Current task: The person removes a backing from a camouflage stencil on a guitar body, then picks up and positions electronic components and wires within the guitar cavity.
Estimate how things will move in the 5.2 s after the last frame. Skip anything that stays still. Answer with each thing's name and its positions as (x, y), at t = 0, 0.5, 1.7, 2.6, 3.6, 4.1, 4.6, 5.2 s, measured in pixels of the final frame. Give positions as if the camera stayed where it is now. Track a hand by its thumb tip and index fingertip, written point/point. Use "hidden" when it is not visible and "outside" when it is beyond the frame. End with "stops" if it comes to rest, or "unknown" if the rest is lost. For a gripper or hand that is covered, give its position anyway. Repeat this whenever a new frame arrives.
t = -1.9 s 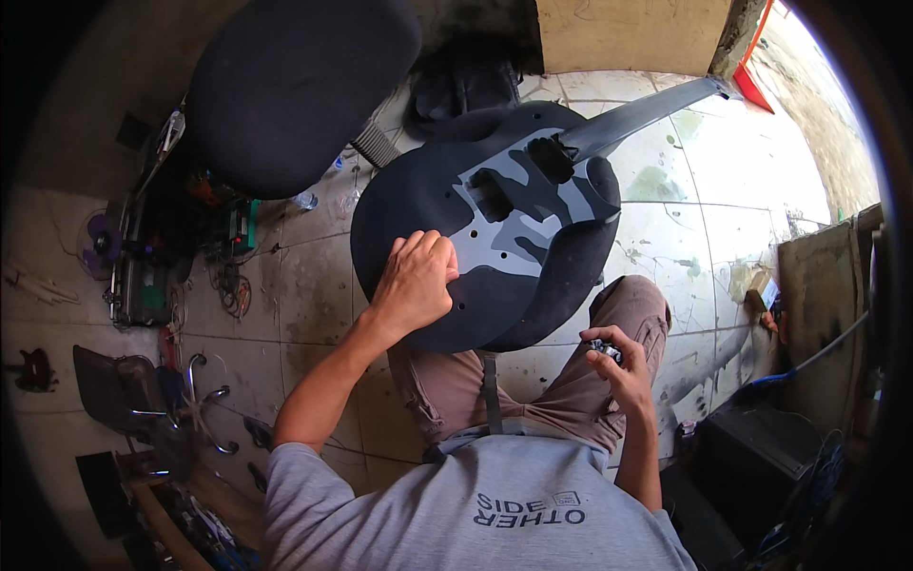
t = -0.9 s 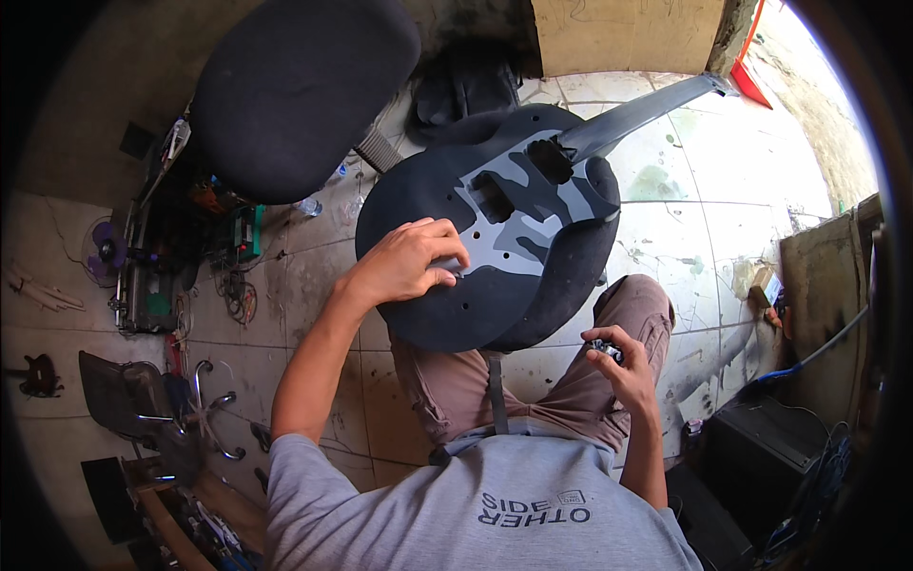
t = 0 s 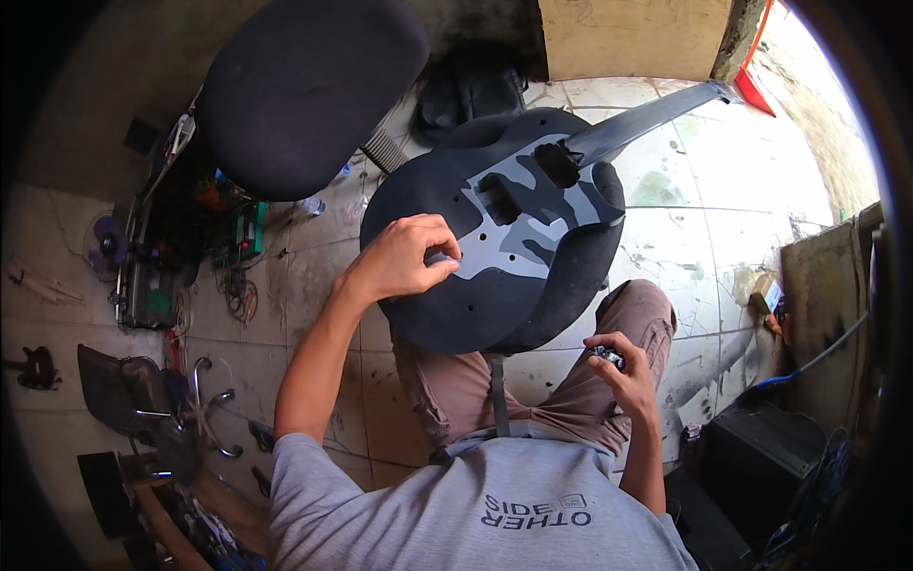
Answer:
small grey piece of stencil film: (438, 258) (445, 262) (447, 260) (450, 258) (457, 255) hidden hidden hidden
left hand: (453, 264)/(452, 255) (459, 272)/(453, 265) (466, 273)/(459, 263) (473, 271)/(461, 261) (476, 257)/(465, 254) (446, 263)/(434, 262) (423, 288)/(423, 287) (430, 289)/(427, 289)
right hand: (589, 361)/(588, 348) (585, 361)/(585, 347) (581, 360)/(581, 345) (581, 361)/(581, 347) (580, 360)/(581, 345) (549, 289)/(541, 278) (506, 273)/(464, 270) (498, 270)/(473, 269)

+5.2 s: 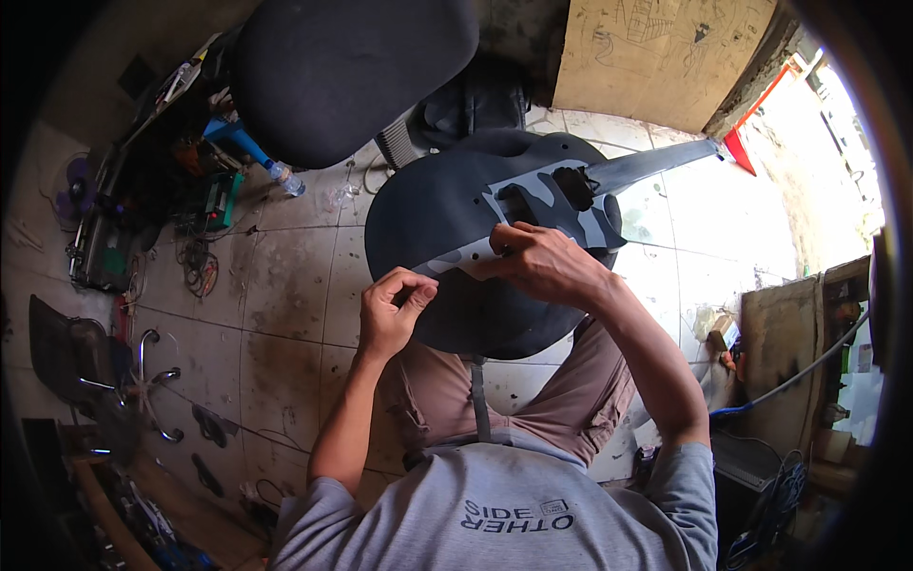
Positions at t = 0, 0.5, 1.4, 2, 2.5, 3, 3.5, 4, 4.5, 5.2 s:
left hand: (435, 286)/(429, 287) (438, 288)/(431, 288) (442, 287)/(435, 288) (441, 286)/(434, 288) (444, 286)/(436, 288) (444, 287)/(437, 286) (444, 287)/(437, 286) (442, 286)/(435, 287) (440, 286)/(434, 286) (509, 356)/(498, 348)
right hand: (505, 277)/(481, 272) (507, 277)/(482, 271) (516, 278)/(498, 274) (516, 279)/(506, 273) (522, 278)/(497, 272) (524, 279)/(516, 272) (513, 279)/(512, 275) (532, 274)/(536, 270) (558, 280)/(555, 277) (533, 343)/(538, 339)

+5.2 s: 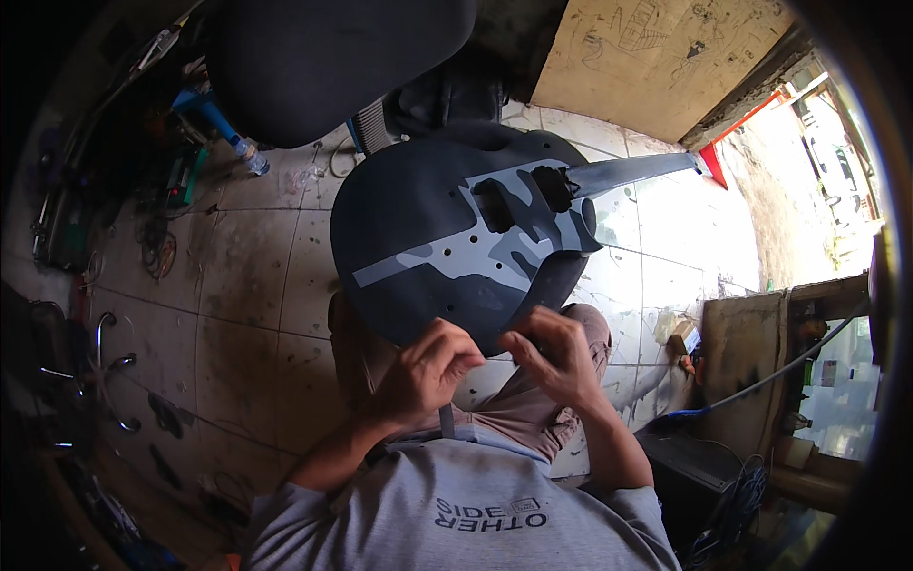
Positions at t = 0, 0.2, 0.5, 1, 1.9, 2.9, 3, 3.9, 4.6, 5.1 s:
crumpled wad of stencil tape: hidden hidden hidden hidden hidden hidden hidden hidden (535, 371) (551, 381)
left hand: (478, 356)/(468, 347) (435, 305)/(423, 307) (431, 300)/(418, 302) (434, 301)/(419, 302) (436, 301)/(423, 301) (431, 298)/(418, 298) (431, 298)/(418, 300) (419, 299)/(410, 300) (529, 379)/(529, 347) (548, 389)/(550, 365)
right hand: (503, 343)/(508, 339) (498, 285)/(512, 279) (488, 273)/(504, 270) (492, 276)/(506, 275) (515, 276)/(497, 261) (520, 283)/(516, 273) (516, 286)/(507, 272) (534, 299)/(536, 289) (537, 349)/(537, 351) (556, 352)/(549, 348)

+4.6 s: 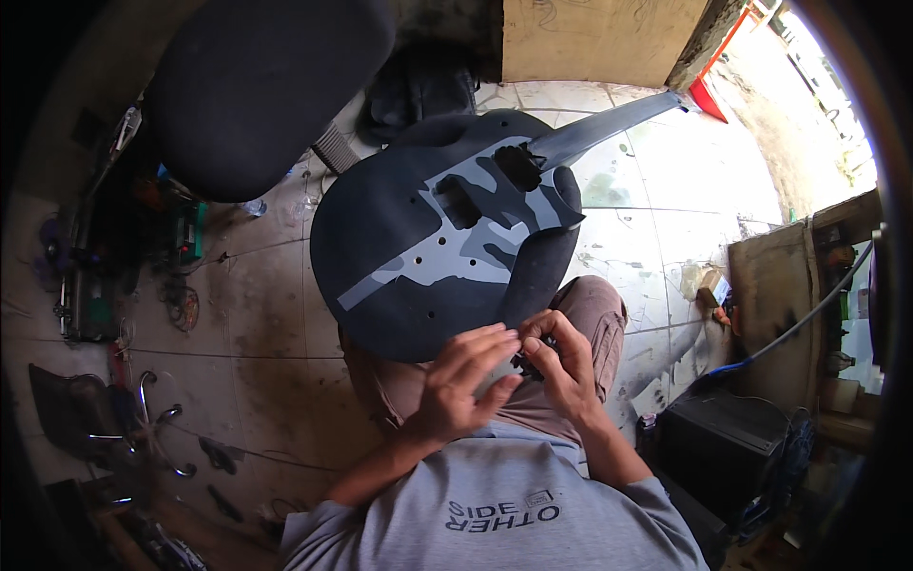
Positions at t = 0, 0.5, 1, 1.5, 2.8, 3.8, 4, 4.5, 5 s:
crumpled wad of stencil tape: (529, 364) (551, 371) (601, 354) (575, 365) hidden hidden hidden hidden hidden
left hand: (517, 375)/(513, 342) (548, 379)/(546, 355) (471, 314)/(458, 274) (467, 318)/(453, 280) (419, 309)/(419, 283) (443, 273)/(411, 206) (436, 273)/(410, 207) (445, 277)/(403, 213) (446, 273)/(404, 209)
right hand: (527, 341)/(528, 343) (551, 339)/(544, 336) (619, 309)/(601, 343) (583, 319)/(575, 349) (543, 333)/(532, 336) (541, 335)/(531, 339) (543, 337)/(533, 341) (533, 336)/(527, 339) (532, 338)/(528, 340)

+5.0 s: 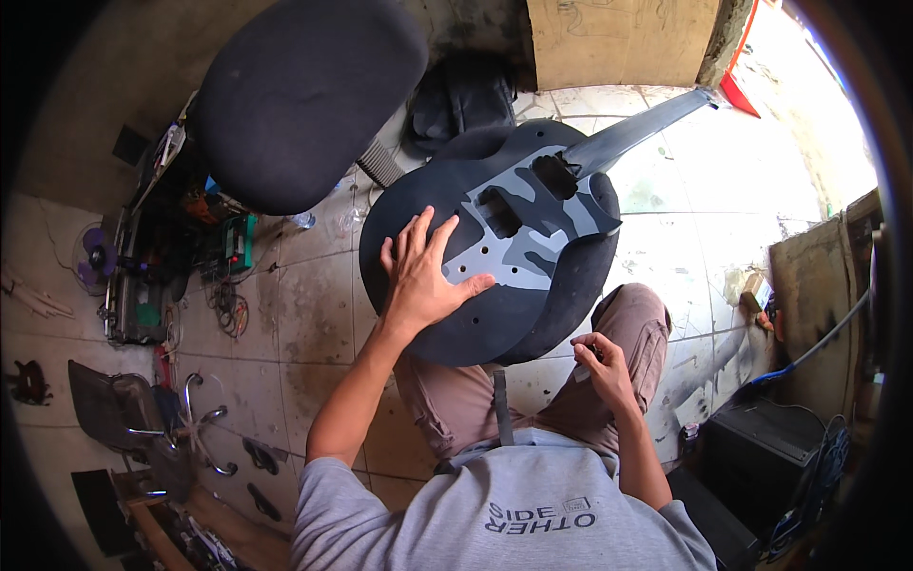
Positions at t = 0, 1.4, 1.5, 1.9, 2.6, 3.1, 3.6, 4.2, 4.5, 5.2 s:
left hand: (492, 281)/(450, 219) (539, 341)/(494, 273) (564, 401)/(567, 335) (519, 341)/(485, 284) (518, 336)/(483, 286) (472, 293)/(449, 285) (380, 334)/(380, 324) (430, 334)/(368, 318) (430, 336)/(374, 321) (444, 306)/(435, 281)
right hand: (576, 345)/(572, 347) (578, 346)/(574, 348) (577, 346)/(573, 348) (579, 348)/(574, 351) (580, 347)/(576, 350) (588, 333)/(583, 333) (556, 285)/(576, 278) (488, 267)/(498, 241) (528, 218)/(517, 211) (608, 313)/(620, 337)

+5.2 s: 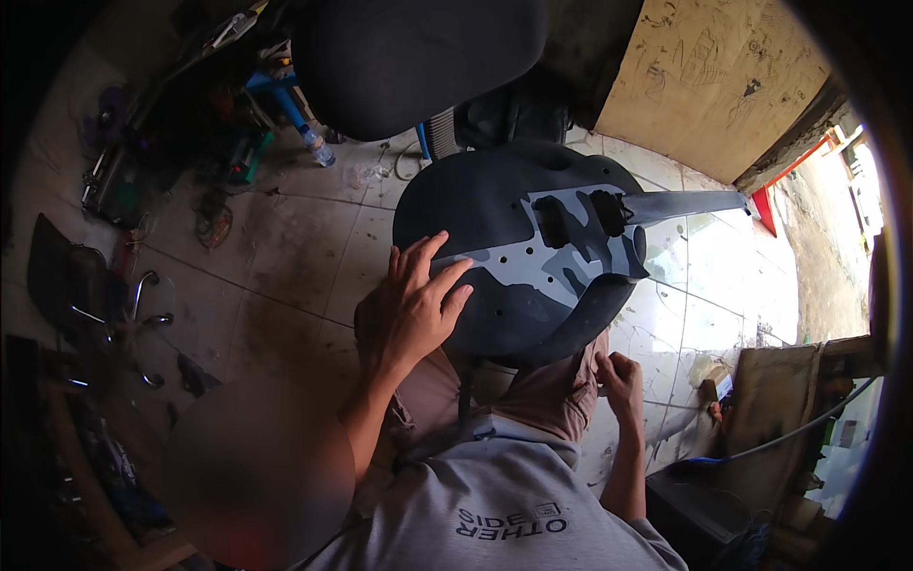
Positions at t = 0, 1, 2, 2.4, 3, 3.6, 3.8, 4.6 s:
left hand: (467, 289)/(467, 261) (476, 277)/(470, 268) (477, 275)/(474, 268) (479, 271)/(474, 268) (478, 271)/(474, 264) (467, 264)/(472, 266) (465, 268)/(470, 267) (467, 274)/(461, 270)
right hand: (599, 352)/(601, 377) (562, 364)/(574, 378) (560, 366)/(575, 379) (558, 369)/(570, 376) (558, 369)/(571, 378) (560, 365)/(577, 381) (559, 367)/(569, 376) (560, 366)/(570, 376)

